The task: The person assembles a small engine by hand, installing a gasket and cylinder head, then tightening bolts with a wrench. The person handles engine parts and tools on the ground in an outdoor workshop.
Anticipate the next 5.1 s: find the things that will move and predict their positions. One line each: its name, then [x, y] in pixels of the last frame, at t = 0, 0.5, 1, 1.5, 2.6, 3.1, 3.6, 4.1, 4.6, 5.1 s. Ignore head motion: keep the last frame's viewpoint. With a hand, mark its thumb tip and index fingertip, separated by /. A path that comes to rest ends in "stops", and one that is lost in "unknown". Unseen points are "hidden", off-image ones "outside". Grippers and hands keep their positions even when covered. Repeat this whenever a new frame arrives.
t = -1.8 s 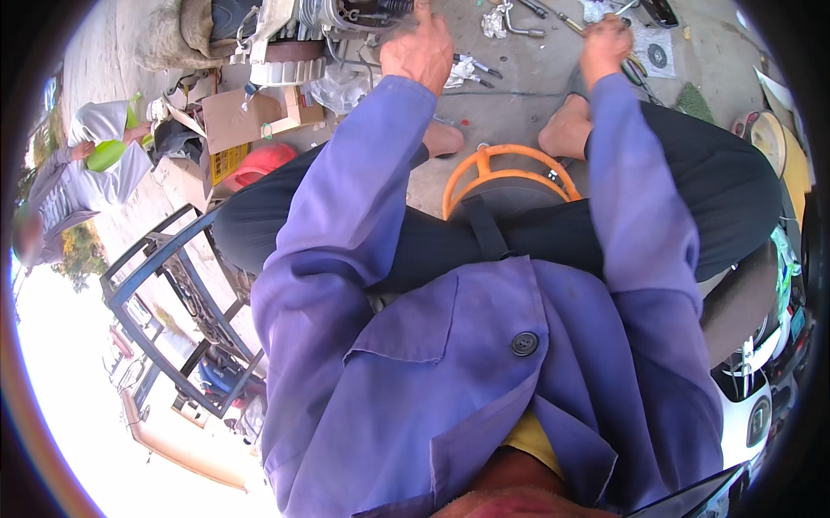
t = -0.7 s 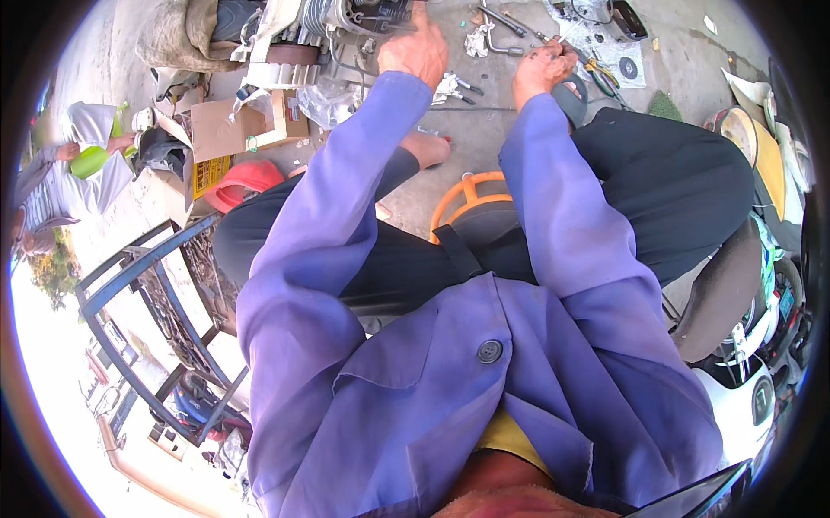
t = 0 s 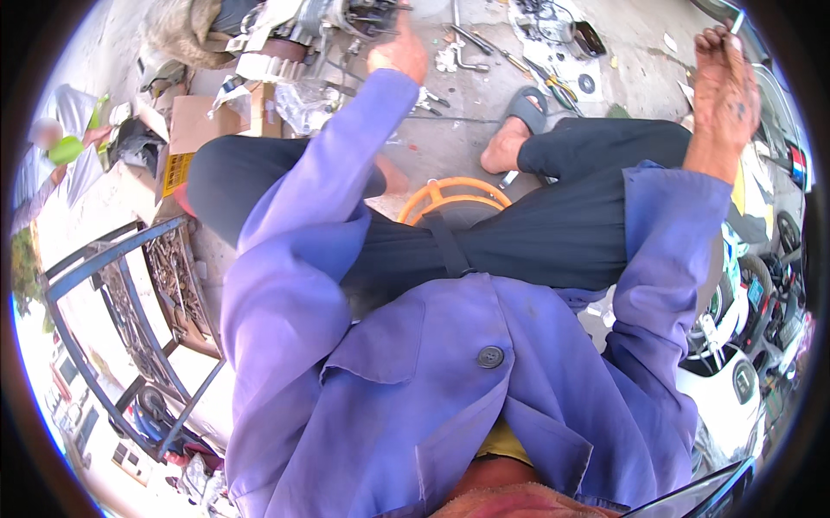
left hand: [406, 55]/[403, 40] [430, 56]/[425, 43] [475, 36]/[466, 22] [477, 30]/[469, 13] [478, 32]/[466, 8] [453, 41]/[437, 20] [431, 67]/[420, 50] [425, 71]/[414, 57] [423, 76]/[408, 48] [422, 81]/[407, 61]
right hand: [730, 43]/[724, 28] outside outside outside outside outside [458, 3]/outside [442, 4]/[443, 0] [425, 4]/[426, 2] [406, 0]/[407, 8]

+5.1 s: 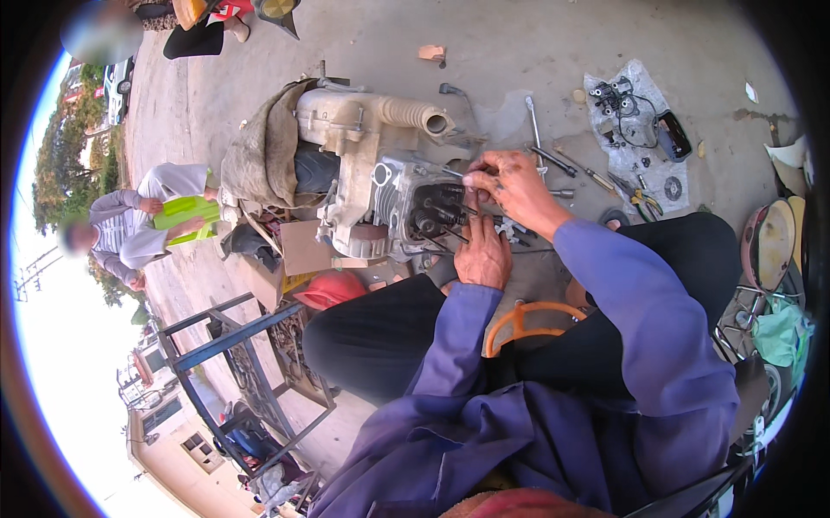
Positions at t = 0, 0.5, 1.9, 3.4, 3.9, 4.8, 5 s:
dark steel socket wrench: [554, 161] [554, 161] [547, 155] [463, 188] [448, 189] stops
left hand: [502, 238]/[486, 218] [502, 235]/[488, 218] [496, 308]/[491, 290] [485, 186]/[500, 170] [480, 188]/[495, 173] [481, 177]/[501, 167] [479, 180]/[504, 166]
right hand: [469, 180]/[474, 178] [467, 171]/[470, 165] [556, 167]/[562, 158] [514, 200]/[495, 174] [501, 203]/[484, 174] [506, 202]/[506, 174] [507, 186]/[515, 189]

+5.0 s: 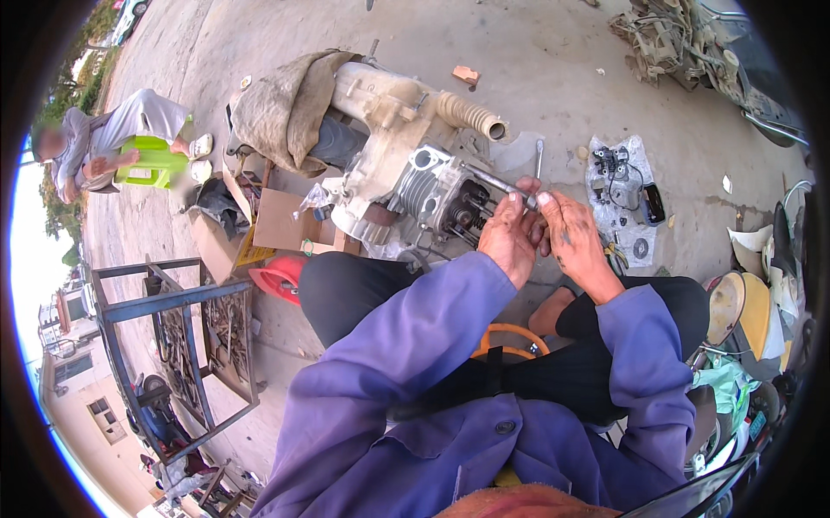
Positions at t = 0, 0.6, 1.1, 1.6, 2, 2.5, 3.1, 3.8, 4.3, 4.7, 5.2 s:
left hand: [511, 192]/[533, 187] [506, 189]/[523, 186] [506, 188]/[523, 185] [507, 191]/[524, 190] [506, 190]/[525, 192] [504, 191]/[517, 192] [499, 187]/[515, 188] [488, 191]/[513, 193] [504, 243]/[525, 244] [515, 290]/[519, 276] [517, 296]/[523, 282]
right hand: [541, 202]/[540, 208] [536, 207]/[540, 201] [531, 204]/[540, 197] [535, 200]/[537, 193] [530, 205]/[531, 200] [526, 217]/[532, 186] [528, 195]/[527, 194] [522, 200]/[525, 186] [511, 198]/[517, 194] [503, 199]/[511, 182] [503, 194]/[505, 179]

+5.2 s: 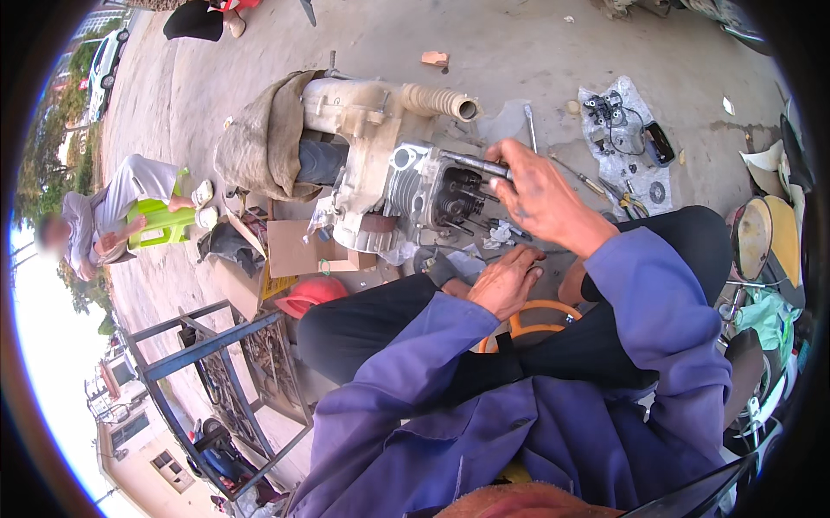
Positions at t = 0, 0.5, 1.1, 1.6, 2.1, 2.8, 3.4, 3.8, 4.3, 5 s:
dark steel socket wrench: [477, 163] [473, 161] [468, 160] [508, 167] [497, 170] [492, 172] [495, 167] [509, 178] [510, 175] [500, 172]
left hand: [536, 274]/[539, 257] [510, 271]/[521, 246] [513, 257]/[512, 234] [510, 262]/[512, 241] [511, 260]/[514, 239] [509, 223]/[510, 193] [505, 190]/[505, 160] [505, 194]/[504, 163] [517, 183]/[511, 160] [515, 185]/[508, 161]
right hand: [493, 174]/[492, 157] [492, 174]/[488, 160] [485, 159]/[489, 161] [530, 181]/[529, 171] [518, 183]/[515, 173] [510, 176]/[509, 156] [520, 180]/[517, 155] [524, 198]/[526, 181] [522, 190]/[529, 174] [519, 188]/[529, 175]

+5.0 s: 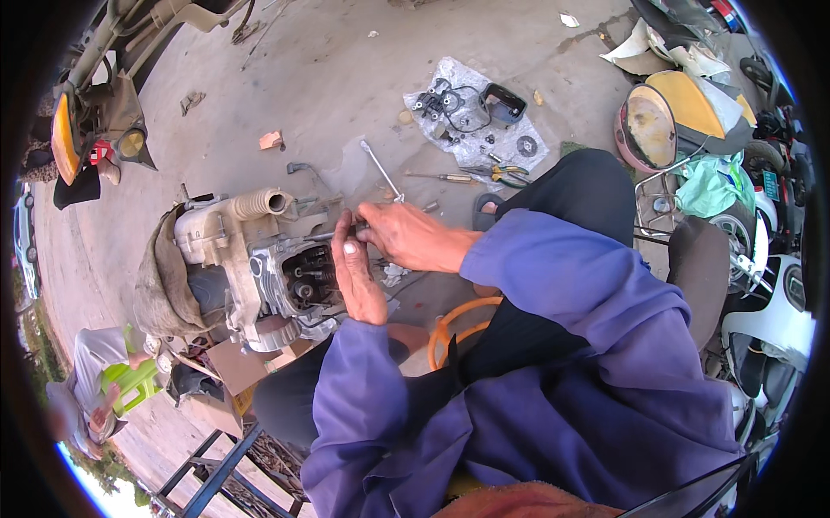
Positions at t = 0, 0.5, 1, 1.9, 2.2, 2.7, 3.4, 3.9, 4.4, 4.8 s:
left hand: [344, 245]/[345, 217] [337, 247]/[341, 215] [333, 245]/[337, 217] [337, 247]/[341, 220] [339, 250]/[341, 220] [329, 251]/[337, 220] [317, 251]/[329, 220] [312, 252]/[322, 221] [317, 251]/[328, 220] [336, 244]/[338, 217]
right hand: [363, 237]/[368, 219] [363, 237]/[361, 217] [358, 236]/[363, 219] [362, 240]/[362, 220] [362, 230]/[373, 227] [354, 239]/[360, 220] [346, 240]/[349, 224] [345, 246]/[348, 237] [352, 237]/[354, 229] [361, 228]/[358, 222]

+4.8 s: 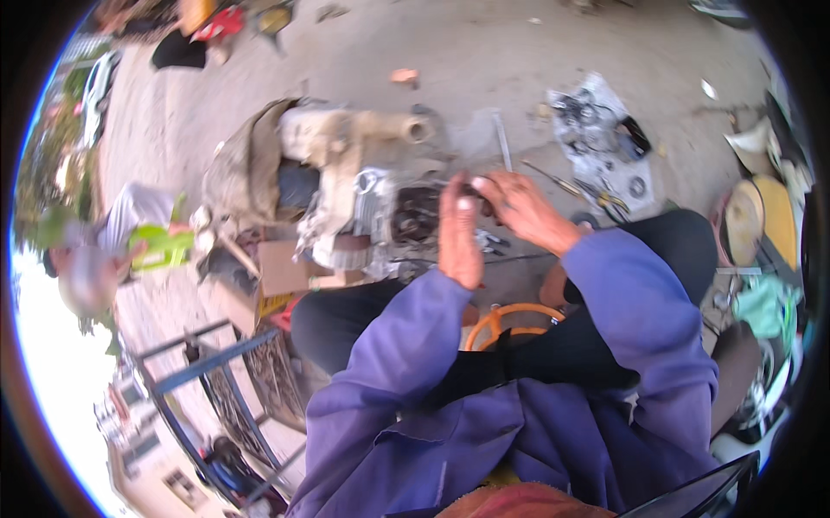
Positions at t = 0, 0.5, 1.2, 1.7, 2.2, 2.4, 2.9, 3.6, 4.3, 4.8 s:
dark steel socket wrench: [456, 189] [446, 189] [443, 186] [423, 186] [417, 188] [451, 163] [640, 231] hidden hidden hidden
left hand: [454, 200]/[458, 176] [474, 223]/[466, 188] [486, 283]/[474, 251] [490, 285]/[476, 255] [483, 282]/[472, 254] [482, 278]/[472, 254] [478, 277]/[469, 254] [477, 283]/[471, 262] [471, 304]/[465, 285] [475, 303]/[466, 284]
right hand: [480, 196]/[478, 189] [482, 201]/[483, 192] [454, 186]/[475, 197] [440, 197]/[456, 189] [429, 190]/[452, 192] [477, 179]/[487, 186] [603, 205]/[607, 204] [602, 191]/[613, 182] [462, 193]/[463, 183] [449, 186]/[452, 172]

